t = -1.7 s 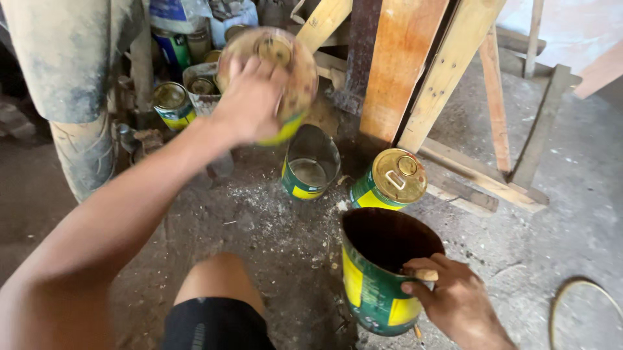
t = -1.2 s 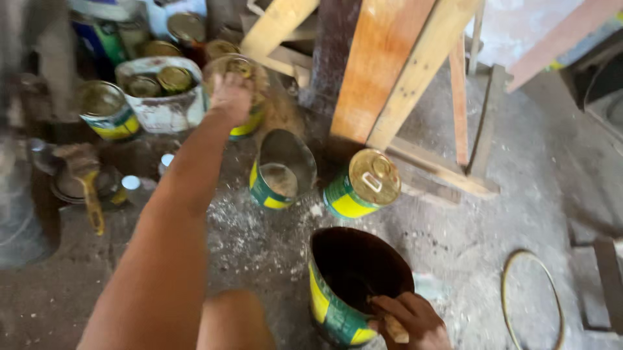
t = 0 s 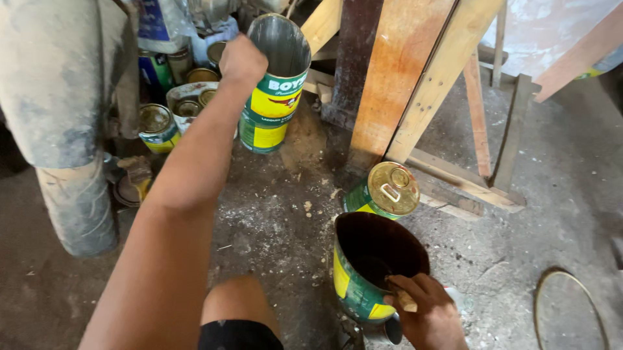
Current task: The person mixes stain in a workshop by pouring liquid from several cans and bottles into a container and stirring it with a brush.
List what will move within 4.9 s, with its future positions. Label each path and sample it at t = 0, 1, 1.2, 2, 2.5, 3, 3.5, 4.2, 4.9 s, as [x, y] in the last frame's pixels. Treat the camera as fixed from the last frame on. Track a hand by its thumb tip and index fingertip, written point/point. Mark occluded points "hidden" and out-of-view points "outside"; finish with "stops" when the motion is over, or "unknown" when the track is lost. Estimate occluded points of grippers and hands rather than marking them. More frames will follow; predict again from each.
cut-open can of dark stain: [377, 267] [249, 164] [247, 171] stops
empty cut-open Boysen can: [277, 68] [306, 133] stops
clear glass bottle with red label: hidden [446, 301] [446, 301] [446, 301] [446, 301] [446, 301] [431, 298] [385, 253] [387, 249]
spray gun with metal cup: [382, 332] [382, 332] [382, 332] [382, 332] [382, 332] [382, 332] [354, 328] [353, 315] [360, 250]
left hand: [257, 53]/[250, 48] [201, 250]/[197, 240] [217, 244]/[212, 232] outside outside [334, 317]/[321, 310] outside [327, 337]/[321, 323] [340, 279]/[332, 261]
right hand: [386, 299]/[394, 278] [253, 181]/[258, 169] [290, 197]/[289, 175] [459, 323]/[468, 316] [421, 338]/[447, 329] [428, 317]/[462, 304] [418, 306]/[436, 293] [373, 263]/[389, 241] [422, 306]/[439, 296]

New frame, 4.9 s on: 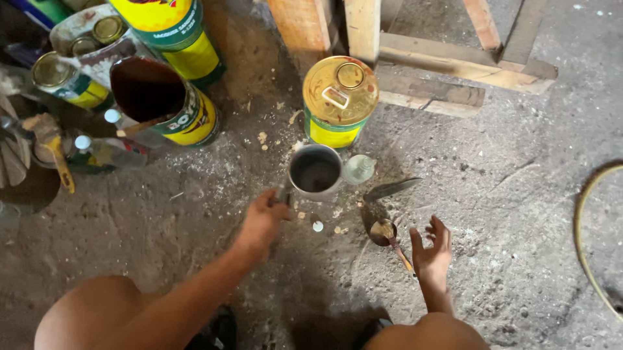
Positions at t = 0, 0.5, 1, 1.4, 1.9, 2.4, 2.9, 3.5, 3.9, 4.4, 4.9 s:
spray gun with metal cup: [310, 175] [271, 150] [273, 146] [265, 140] [276, 174] [280, 165] stops
small thin paintbrush: [395, 246] [395, 246] [396, 238] [409, 153] [362, 124] [362, 124] [362, 124] [347, 172] [388, 214] hidden hidden
small white bottle cap: [317, 227] [317, 227] [317, 227] [317, 227] [317, 227] [317, 227] [317, 227] [317, 227] [310, 223] [299, 216] [284, 208]
left hand: [287, 209]/[284, 192] [236, 169]/[232, 167] [238, 163]/[246, 175] [235, 171]/[235, 162] [261, 189]/[249, 196] [274, 178]/[247, 183] [289, 185]/[280, 172] [329, 188]/[326, 189] [333, 224]/[334, 221] [147, 194]/[145, 180] [77, 146]/[72, 144]
right hand: [412, 230]/[434, 217] [411, 240]/[428, 227] [404, 257]/[406, 250] [424, 174]/[424, 166] [415, 159]/[416, 148] [399, 209]/[398, 193] [386, 181]/[381, 157] [345, 250]/[345, 229] [328, 240]/[326, 236] [362, 216]/[351, 206] [301, 211]/[292, 200]

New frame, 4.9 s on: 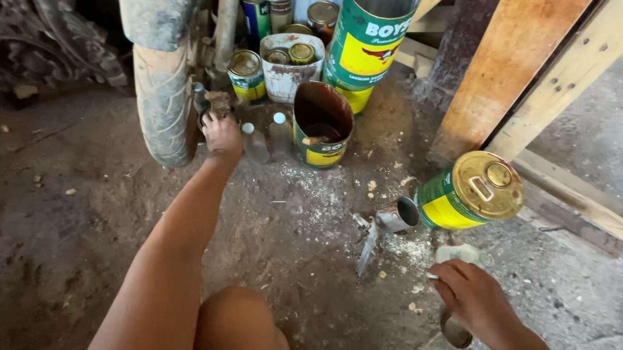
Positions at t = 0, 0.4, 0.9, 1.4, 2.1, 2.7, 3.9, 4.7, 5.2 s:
small white bottle cap: [431, 275] [443, 270] [429, 273] [391, 276] [334, 236] [266, 215] [255, 200] [292, 217] [296, 222]
clear bottle with pale blue cap: [254, 143] [254, 143] [254, 143] [253, 150] [260, 179] [109, 167] [134, 103] stops
clear bottle with pale blue cap: [280, 133] [280, 133] [280, 133] [280, 133] [264, 155] [103, 136] [140, 78] stops
yellow-handled paintbrush: [220, 103] [220, 103] [220, 103] [220, 103] [220, 103] [220, 103] hidden [230, 114] [244, 106]
small green and yellow lidded tin: [225, 126] [225, 126] [225, 126] [225, 126] [225, 126] [225, 126] hidden [236, 121] [247, 114]
left hand: [233, 124]/[229, 119] [232, 127]/[223, 117] [263, 139]/[244, 121] [259, 147]/[247, 140] [258, 155]/[242, 147] [111, 131]/[83, 127] [112, 93]/[87, 81] [239, 129]/[220, 118] [233, 133]/[212, 126]
right hand: [437, 284]/[433, 269] [442, 279]/[446, 265] [429, 280]/[432, 267] [392, 288]/[393, 274] [331, 239]/[335, 229] [265, 216]/[270, 212] [254, 202]/[260, 200] [292, 218]/[297, 217] [296, 223]/[300, 220]

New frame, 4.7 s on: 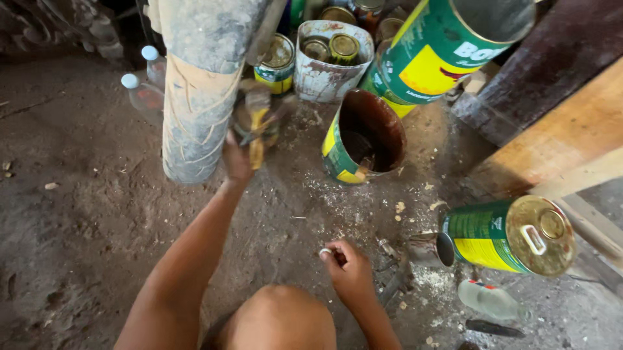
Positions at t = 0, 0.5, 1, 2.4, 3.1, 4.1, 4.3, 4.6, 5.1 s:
clear glass bottle with red label: [492, 300] [492, 300] [492, 300] [492, 300] [473, 305] [480, 311] [484, 319] [485, 315] [489, 315]
small white bottle cap: [324, 253] [328, 258] [322, 252] [391, 248] [485, 304] [479, 305] [476, 311] [476, 305] [482, 307]
yellow-handled paintbrush: [257, 122] [273, 114] stops
small green and yellow lidded tin: [257, 122] [269, 117] stops
left hand: [260, 134]/[238, 116] [250, 134]/[225, 122] [246, 126]/[238, 127] [308, 170]/[306, 164] [469, 308]/[462, 289] [467, 313]/[471, 297] [480, 315]/[483, 303] [482, 313]/[488, 307] [485, 315]/[493, 307]
right hand: [323, 253]/[327, 250] [327, 258]/[330, 254] [321, 253]/[325, 250] [390, 254]/[395, 245] [489, 310]/[488, 300] [478, 314]/[479, 309] [475, 314]/[477, 313] [474, 311]/[475, 311] [484, 313]/[481, 311]

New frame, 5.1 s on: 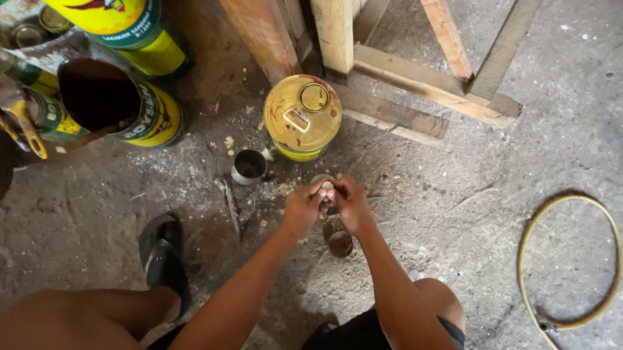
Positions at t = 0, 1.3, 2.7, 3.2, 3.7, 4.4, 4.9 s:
small white bottle cap: [327, 185] [327, 186] [328, 185] [326, 189] [326, 183] [322, 177] [321, 174]
left hand: [326, 191]/[333, 180] [328, 190]/[330, 180] [325, 186]/[332, 181] [324, 186]/[328, 186] [326, 181]/[329, 181] [324, 254]/[323, 228] [335, 187]/[316, 166]
right hand: [329, 190]/[329, 188] [332, 188]/[331, 187] [329, 188]/[333, 186] [328, 188]/[329, 189] [326, 182]/[328, 185] [339, 198]/[350, 176] [352, 199]/[357, 192]

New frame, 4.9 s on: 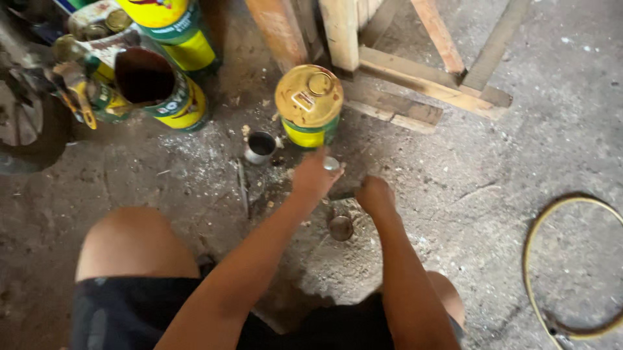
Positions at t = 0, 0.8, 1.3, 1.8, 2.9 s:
clear glass bottle with red label: [329, 169] [60, 136] [141, 130] [121, 116] [121, 116]
small white bottle cap: [331, 163] hidden hidden [102, 107] [102, 107]
small round metal cup: [340, 227] [340, 227] [340, 227] [344, 228] [325, 102]
left hand: [341, 171]/[325, 153] [49, 136]/[35, 123] [137, 122]/[127, 125] [88, 118]/[78, 97] [260, 177]/[250, 174]
right hand: [359, 188]/[364, 183] [296, 184]/[302, 171] [280, 211]/[283, 204] [326, 237]/[356, 212] [343, 180]/[361, 192]

